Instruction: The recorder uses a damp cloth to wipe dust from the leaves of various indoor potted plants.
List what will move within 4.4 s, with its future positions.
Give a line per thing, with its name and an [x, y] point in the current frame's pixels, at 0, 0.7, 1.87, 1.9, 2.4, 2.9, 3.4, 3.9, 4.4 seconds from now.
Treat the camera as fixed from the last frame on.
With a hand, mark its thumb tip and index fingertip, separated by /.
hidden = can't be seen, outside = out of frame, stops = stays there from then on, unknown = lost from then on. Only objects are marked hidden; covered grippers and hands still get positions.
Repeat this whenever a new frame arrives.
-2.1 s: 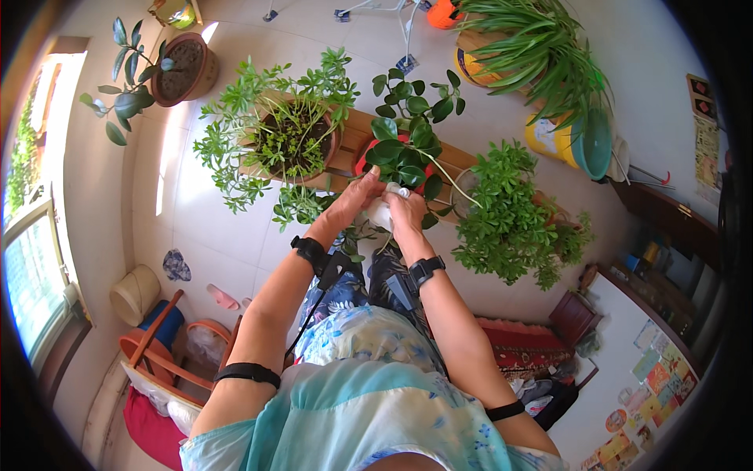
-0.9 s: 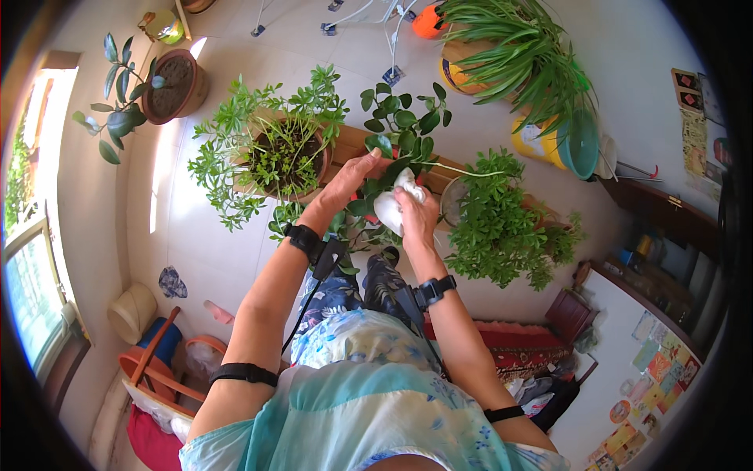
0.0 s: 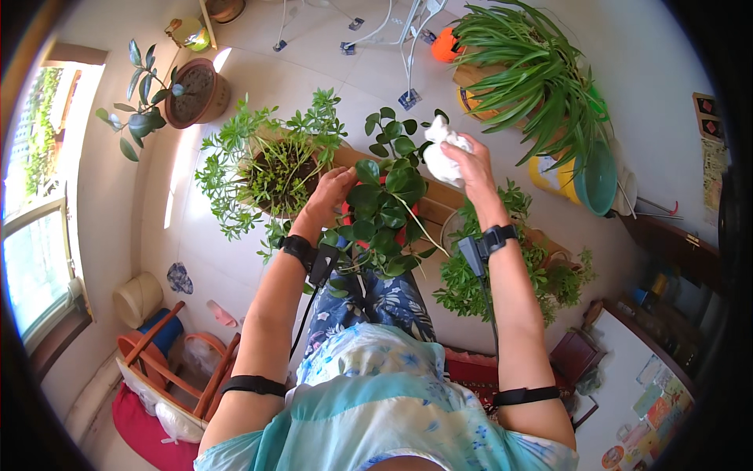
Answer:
white cloth: [444, 153] [392, 180] [418, 207] [418, 207] [420, 170] [410, 166] [432, 175] [424, 199] [430, 194]
left hand: [352, 169]/[359, 171] [370, 191]/[368, 183] [381, 202]/[378, 189] [380, 202]/[378, 189] [393, 156]/[394, 161] [391, 155]/[398, 171] [391, 157]/[384, 167] [377, 152]/[373, 162] [379, 164]/[378, 174]
right hand: [442, 145]/[446, 136] [380, 170]/[378, 173] [415, 206]/[404, 194] [416, 205]/[406, 193] [414, 165]/[417, 162] [411, 174]/[409, 171] [430, 183]/[431, 178] [425, 209]/[422, 202] [429, 205]/[428, 195]

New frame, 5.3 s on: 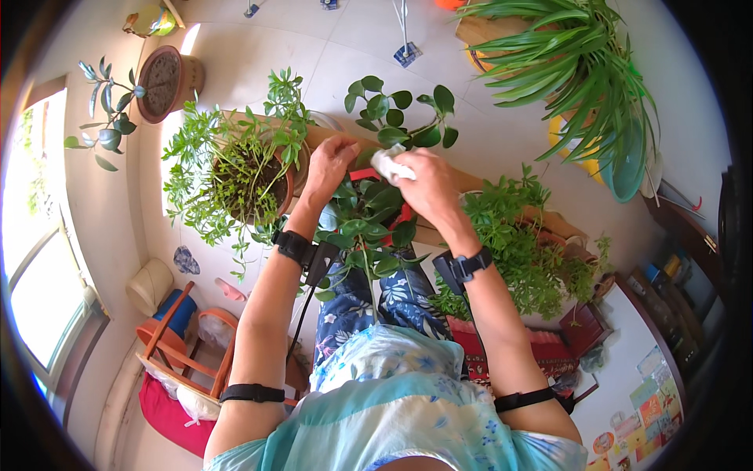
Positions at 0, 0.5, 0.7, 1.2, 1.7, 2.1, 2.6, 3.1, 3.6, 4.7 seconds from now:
white cloth: [392, 165] [400, 145] [384, 136] [469, 166] [420, 152] [476, 246] [465, 326] [461, 265] [463, 335] [453, 325]
left hand: [355, 146]/[354, 143] [372, 128]/[389, 135] [354, 117]/[377, 126] [416, 97]/[411, 105] [418, 106]/[424, 130] [429, 147]/[423, 129] [416, 312]/[418, 288] [436, 253]/[454, 246] [421, 259]/[421, 242] [412, 255]/[436, 262]
right hand: [403, 175]/[398, 165] [398, 150]/[397, 142] [379, 150]/[384, 135] [469, 158]/[474, 150] [408, 169]/[417, 152] [481, 246]/[488, 230] [475, 319]/[481, 309] [447, 281]/[454, 270] [459, 335]/[469, 326] [450, 333]/[459, 326]

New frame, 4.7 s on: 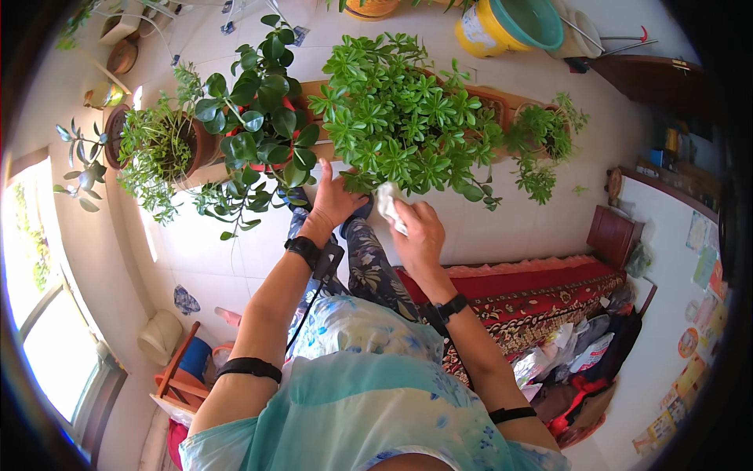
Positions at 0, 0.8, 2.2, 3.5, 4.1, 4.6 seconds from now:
white cloth: [389, 206] [425, 173] [371, 51] [341, 102] [396, 79] [482, 122]
left hand: [322, 158]/[363, 167] [318, 154]/[329, 155] [300, 43]/[324, 58] [310, 66]/[348, 84] [353, 74]/[356, 63] [364, 48]/[359, 44]
right hand: [394, 221]/[394, 202] [420, 196]/[427, 177] [369, 44]/[376, 37] [321, 106]/[335, 92] [414, 106]/[398, 90] [494, 139]/[484, 123]

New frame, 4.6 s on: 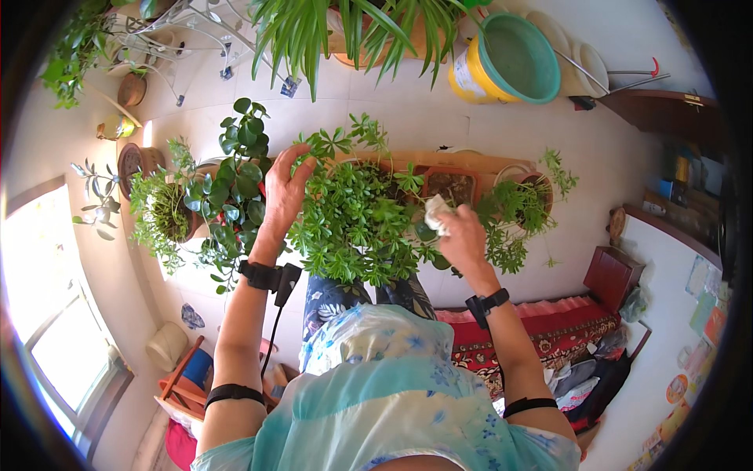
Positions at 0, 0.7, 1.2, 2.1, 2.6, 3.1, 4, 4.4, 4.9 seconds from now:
white cloth: [438, 214] [290, 134] [396, 137] [352, 138] [372, 181] [358, 239] [389, 302] [359, 300] [334, 270]
left hand: [312, 162]/[312, 151] [272, 119]/[293, 118] [370, 150]/[390, 132] [337, 147]/[350, 135] [360, 202]/[372, 179] [351, 261]/[357, 246] [292, 283]/[306, 268] [304, 251]/[327, 242] [303, 251]/[328, 243]
right hand: [448, 231]/[439, 217] [378, 125]/[392, 130] [387, 134]/[379, 132] [398, 123]/[377, 134] [430, 171]/[423, 182] [408, 224]/[408, 237] [379, 301]/[384, 286] [348, 305]/[362, 278] [347, 283]/[337, 273]

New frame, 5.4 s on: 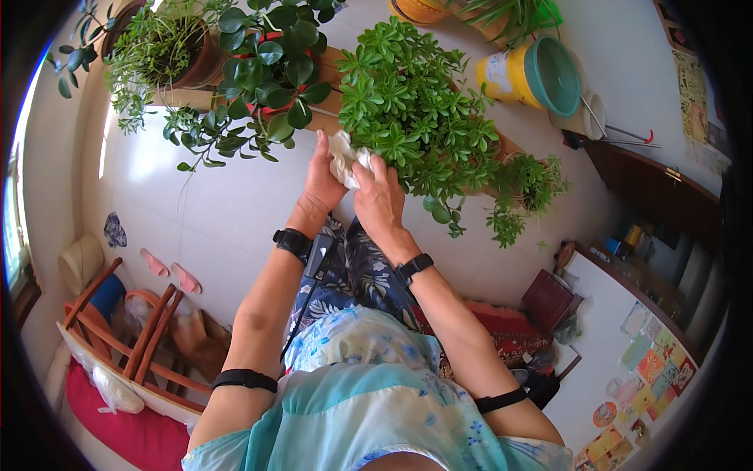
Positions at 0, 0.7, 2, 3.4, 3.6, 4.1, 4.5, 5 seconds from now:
white cloth: [347, 159] [389, 138] [437, 153] [449, 195] [450, 142] [456, 198] [431, 167] [511, 162]
left hand: [318, 133]/[354, 133] [358, 138]/[374, 136] [400, 186]/[397, 170] [415, 175]/[407, 156] [411, 146]/[414, 147] [407, 144]/[410, 148] [406, 151]/[406, 152] [468, 135]/[447, 144]
right hand: [367, 189]/[358, 168] [401, 167]/[397, 140] [444, 172]/[440, 152] [450, 192]/[453, 172] [442, 175]/[455, 149] [459, 202]/[462, 184] [436, 196]/[434, 174] [515, 159]/[512, 154]

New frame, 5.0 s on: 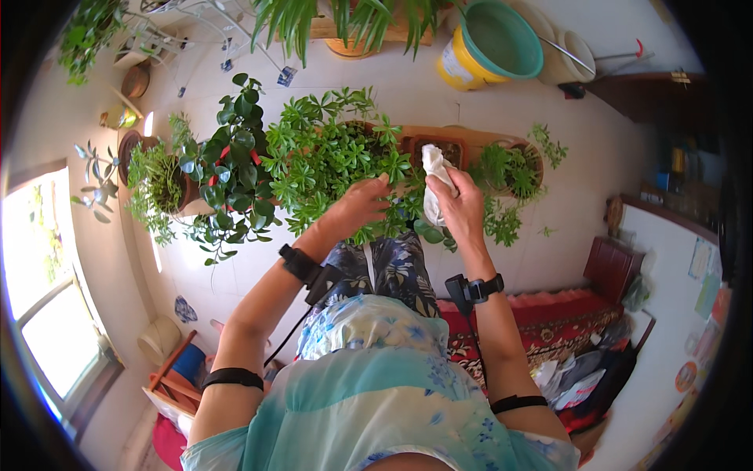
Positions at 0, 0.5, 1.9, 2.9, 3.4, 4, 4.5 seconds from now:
white cloth: [437, 183] [406, 150] [329, 144] [438, 212] [389, 200] [429, 208] [474, 218]
left hand: [383, 177]/[387, 183] [371, 152]/[393, 153] [301, 177]/[328, 176] [371, 247]/[385, 247] [363, 209]/[390, 191] [359, 209]/[389, 192] [395, 231]/[411, 217]
right hand: [435, 180]/[440, 171] [407, 158]/[406, 139] [333, 154]/[327, 146] [435, 210]/[430, 197] [393, 211]/[388, 200] [432, 215]/[428, 199] [473, 212]/[470, 200]

